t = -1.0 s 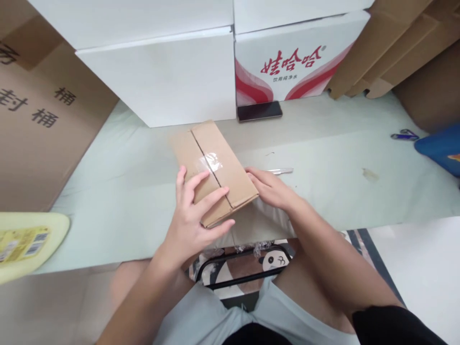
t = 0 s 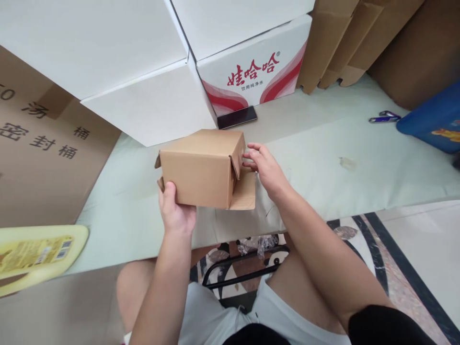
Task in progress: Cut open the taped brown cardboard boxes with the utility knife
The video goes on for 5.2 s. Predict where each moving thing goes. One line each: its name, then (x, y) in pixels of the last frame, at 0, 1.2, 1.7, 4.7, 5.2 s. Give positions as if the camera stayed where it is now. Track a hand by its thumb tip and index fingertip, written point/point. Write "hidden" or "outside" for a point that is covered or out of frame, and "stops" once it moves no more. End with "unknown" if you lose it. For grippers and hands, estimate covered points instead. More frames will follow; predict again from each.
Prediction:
small taped brown cardboard box: (205, 171) (207, 176) (209, 177) hidden (208, 230)
left hand: (171, 185)/(172, 174) (190, 201)/(166, 192) (185, 205)/(175, 206) unknown
right hand: (245, 151)/(246, 144) (235, 166)/(243, 141) (227, 190)/(233, 143) (224, 201)/(216, 181) (225, 187)/(220, 187)

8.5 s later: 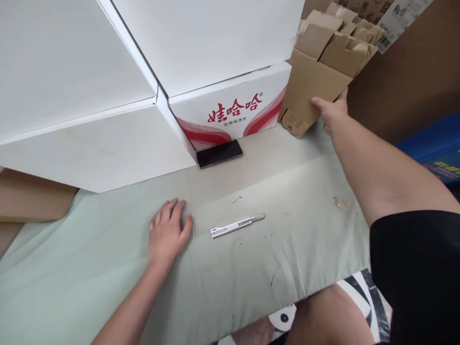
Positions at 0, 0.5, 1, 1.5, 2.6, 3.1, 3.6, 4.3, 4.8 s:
small taped brown cardboard box: (323, 77) (310, 79) (306, 89) (310, 92) (300, 113) stops
brown cardboard box with torn flap: (36, 195) (36, 195) (36, 195) (36, 195) (36, 195) (23, 192) (145, 315) outside (159, 302)
left hand: (187, 216)/(184, 203) (187, 215)/(184, 203) (187, 215)/(184, 203) (188, 216)/(186, 204) (3, 344)/outside (28, 323)/(42, 333) outside/(10, 308) outside unknown
right hand: (312, 101)/(329, 83) (301, 97)/(315, 75) (301, 125)/(307, 107) (302, 139)/(312, 125) (120, 247)/(112, 240) outside outside unknown

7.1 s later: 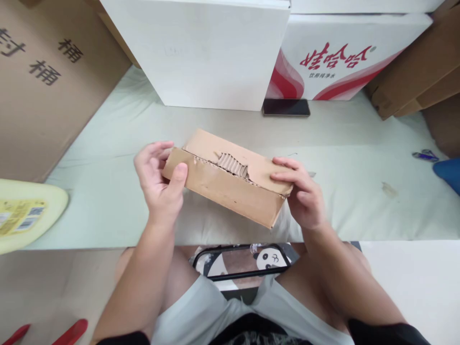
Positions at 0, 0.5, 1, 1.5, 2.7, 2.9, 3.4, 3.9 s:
silver utility knife: (295, 173) (295, 173) (295, 173) hidden (284, 173) (294, 151) (356, 177) (309, 190)
brown cardboard box with torn flap: (230, 179) (224, 172) (232, 133) (241, 148) (223, 162) (238, 168) (259, 181) (257, 181)
left hand: (186, 166)/(168, 147) (174, 167)/(177, 146) (195, 159)/(213, 186) (192, 162)/(190, 164) (205, 183)/(215, 156) (226, 197)/(234, 164) (254, 217)/(259, 181) (254, 217)/(258, 181)
right hand: (292, 190)/(271, 178) (293, 179)/(287, 151) (283, 201)/(271, 160) (269, 197)/(276, 165) (287, 176)/(283, 167) (293, 161)/(292, 159) (332, 167)/(338, 170) (295, 186)/(296, 185)

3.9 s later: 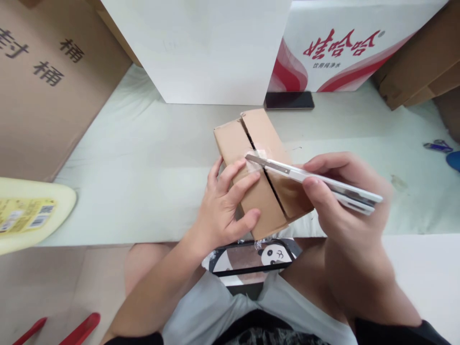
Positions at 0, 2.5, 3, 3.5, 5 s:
silver utility knife: (315, 182) (299, 147) stops
brown cardboard box with torn flap: (260, 174) (222, 155) (235, 155) (238, 144) (220, 177)
left hand: (258, 212)/(262, 174) (189, 175)/(192, 168) (196, 158)/(192, 148) (168, 152)/(181, 164) unknown
right hand: (301, 178)/(302, 176) (271, 181)/(258, 170) (271, 181)/(285, 146) (284, 166)/(288, 148) (287, 171)/(284, 150)

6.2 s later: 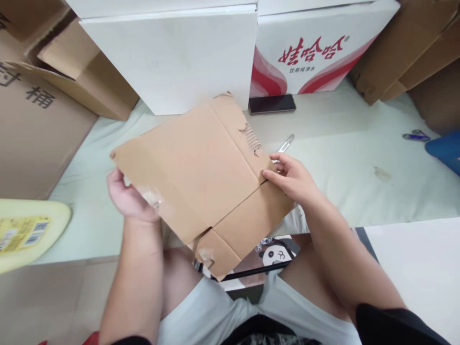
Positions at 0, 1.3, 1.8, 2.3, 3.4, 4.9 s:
brown cardboard box with torn flap: (205, 182) hidden hidden hidden (335, 75) (335, 75)
brown cardboard box with tabbed flaps: (90, 72) (90, 72) (90, 72) (90, 72) (108, 65) (198, 206)
left hand: (123, 165)/(143, 158) (192, 178)/(192, 177) (189, 175)/(189, 176) (187, 173)/(187, 176) (102, 180)/(110, 183) unknown

